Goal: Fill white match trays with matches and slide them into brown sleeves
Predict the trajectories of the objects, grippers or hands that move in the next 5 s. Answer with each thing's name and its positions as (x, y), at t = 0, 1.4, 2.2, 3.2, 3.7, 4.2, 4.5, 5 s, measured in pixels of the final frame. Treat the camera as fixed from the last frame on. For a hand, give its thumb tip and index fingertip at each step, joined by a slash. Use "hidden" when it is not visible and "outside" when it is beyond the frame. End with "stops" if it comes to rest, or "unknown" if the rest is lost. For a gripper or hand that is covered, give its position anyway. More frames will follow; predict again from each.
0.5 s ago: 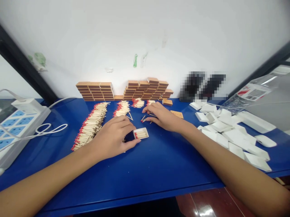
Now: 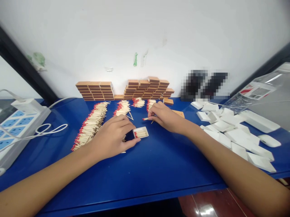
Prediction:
red-tipped match: (146, 119) (143, 125) (140, 128) hidden hidden hidden hidden hidden
red-tipped match: hidden hidden hidden (154, 120) (153, 120) (150, 117) (148, 120) (141, 127)
right hand: (149, 117)/(151, 120) (147, 123)/(149, 126) (142, 127)/(143, 130) (156, 120)/(161, 123) (154, 122)/(157, 124) (153, 117)/(156, 119) (152, 118)/(153, 121) (146, 125)/(148, 127)

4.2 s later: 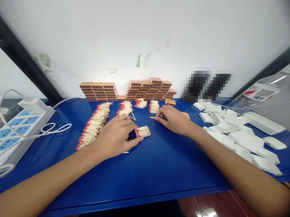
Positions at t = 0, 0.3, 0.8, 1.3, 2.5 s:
red-tipped match: (152, 118) (150, 121) (144, 127) (142, 129) hidden
right hand: (155, 118)/(158, 119) (155, 118)/(156, 121) (148, 125)/(151, 127) (146, 128)/(149, 130) (155, 116)/(156, 115)

